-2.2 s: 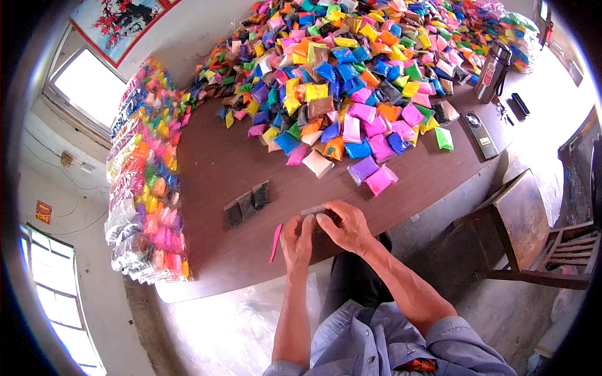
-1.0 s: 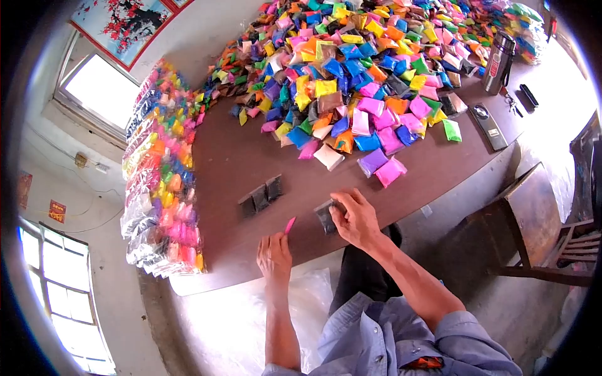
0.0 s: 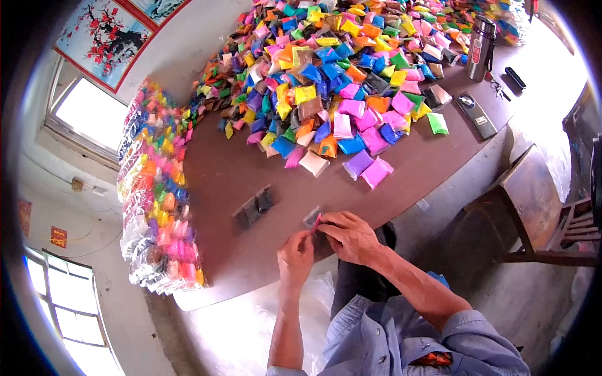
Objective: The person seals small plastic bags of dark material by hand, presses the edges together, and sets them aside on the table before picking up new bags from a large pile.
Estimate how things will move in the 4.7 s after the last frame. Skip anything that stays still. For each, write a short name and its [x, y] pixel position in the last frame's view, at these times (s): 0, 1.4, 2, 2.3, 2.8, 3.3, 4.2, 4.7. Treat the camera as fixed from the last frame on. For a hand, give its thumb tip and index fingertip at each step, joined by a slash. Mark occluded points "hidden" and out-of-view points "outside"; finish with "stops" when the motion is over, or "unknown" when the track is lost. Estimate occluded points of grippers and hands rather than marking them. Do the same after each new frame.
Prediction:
pink plastic sculpting tool: [314, 227] [303, 219] [299, 225] [314, 228] [314, 227] [310, 220] [296, 222] [312, 216]
left hand: [309, 238]/[307, 234] [298, 224]/[295, 223] [295, 231]/[293, 232] [308, 238]/[306, 236] [307, 236]/[306, 233] [304, 229]/[303, 226] [294, 230]/[293, 229] [308, 225]/[307, 222]
right hand: [331, 237]/[322, 229] [331, 235]/[323, 228] [330, 236]/[323, 228] [330, 235]/[322, 228] [331, 236]/[323, 228] [331, 235]/[323, 228] [330, 222]/[329, 211] [334, 220]/[332, 215]

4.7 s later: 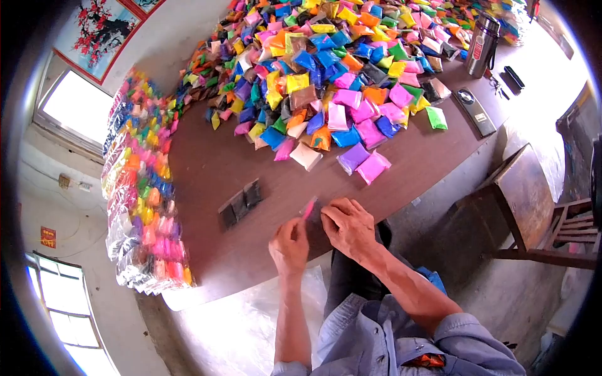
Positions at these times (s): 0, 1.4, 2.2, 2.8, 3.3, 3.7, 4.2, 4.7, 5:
pink plastic sculpting tool: [306, 214] [315, 213] [299, 215] [295, 221] [290, 219] [300, 222] [309, 221] [310, 212] [293, 212]
left hand: [300, 222]/[298, 220] [305, 221]/[304, 218] [294, 223]/[293, 222] [291, 229]/[288, 229] [287, 227]/[284, 226] [296, 231]/[294, 229] [304, 232]/[302, 231] [306, 222]/[305, 221] [292, 221]/[291, 222]

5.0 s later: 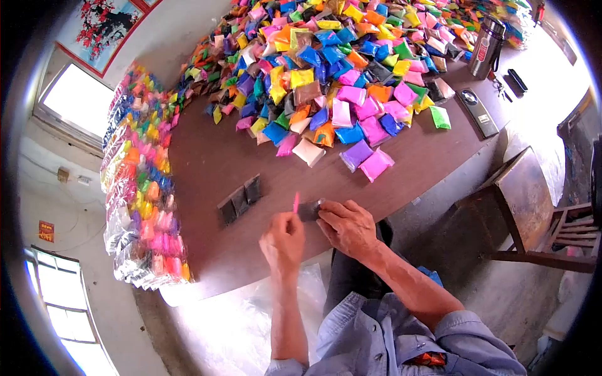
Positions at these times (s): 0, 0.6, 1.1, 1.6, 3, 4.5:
small black clay bag: [308, 211] [307, 213] [307, 211] [309, 212] [222, 208] [225, 209]
pink plastic sculpting tool: [295, 208] [313, 218] [314, 221] [243, 244] hidden [241, 250]
left hand: [294, 217]/[293, 219] [306, 230]/[304, 229] [307, 234]/[306, 234] [241, 252]/[239, 251] [225, 210]/[214, 212] [273, 116]/[263, 117]

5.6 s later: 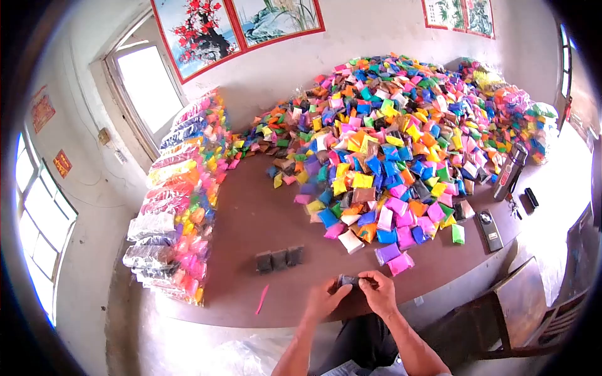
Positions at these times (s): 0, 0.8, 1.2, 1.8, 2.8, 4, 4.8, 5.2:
small black clay bag: [349, 281] [351, 279] [364, 278] [355, 271] [354, 269] [354, 274] [356, 278] [357, 270]
left hand: [347, 287]/[341, 280] [350, 286]/[345, 287] [356, 285]/[351, 288] [353, 273]/[352, 281] [357, 276]/[352, 282] [350, 273]/[350, 272] [349, 272]/[347, 275] [354, 274]/[352, 274]
right hand: [360, 283]/[360, 277] [358, 280]/[358, 276] [361, 271]/[362, 274] [362, 271]/[363, 271] [363, 267]/[362, 269] [361, 271]/[361, 272] [360, 272]/[361, 273] [364, 268]/[364, 271]

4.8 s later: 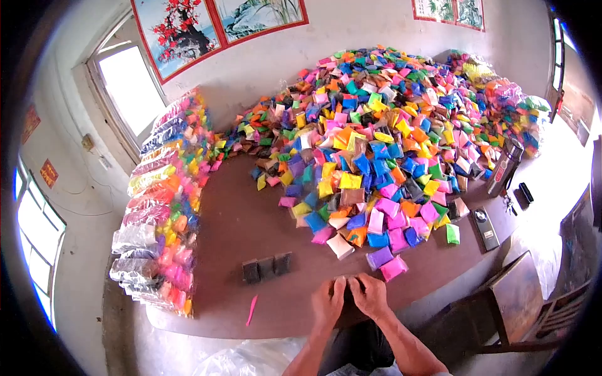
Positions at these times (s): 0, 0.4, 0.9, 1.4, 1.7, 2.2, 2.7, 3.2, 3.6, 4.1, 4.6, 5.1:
small black clay bag: [347, 286] [348, 278] [356, 274] [353, 273] [349, 273] [346, 276] [347, 277] [346, 278] [346, 277] [346, 275] [350, 274] [356, 272]
left hand: [339, 280]/[337, 283] [345, 282]/[343, 282] [353, 284]/[347, 290] [349, 279]/[348, 288] [345, 280]/[342, 285] [342, 279]/[340, 285] [342, 277]/[341, 283] [342, 276]/[341, 283] [342, 276]/[341, 278] [341, 278]/[341, 282] [345, 282]/[346, 284] [352, 282]/[348, 285]
right hand: [352, 280]/[353, 280] [356, 276]/[355, 278] [364, 273]/[362, 274] [359, 277]/[359, 272] [354, 278]/[357, 276] [353, 280]/[354, 277] [354, 279]/[355, 277] [353, 279]/[356, 280] [353, 278]/[356, 277] [351, 279]/[354, 277] [355, 277]/[357, 273] [359, 276]/[363, 269]

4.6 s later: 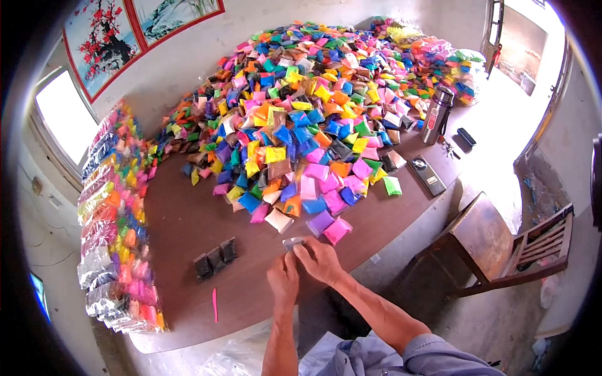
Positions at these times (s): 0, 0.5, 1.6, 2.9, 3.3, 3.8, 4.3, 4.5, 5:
left hand: [290, 253]/[293, 256] [297, 252]/[295, 257] [286, 249]/[288, 256] [286, 251]/[286, 249] [288, 251]/[290, 251] [285, 249]/[287, 252] [285, 250]/[281, 249] [289, 249]/[288, 251] [289, 250]/[286, 252]

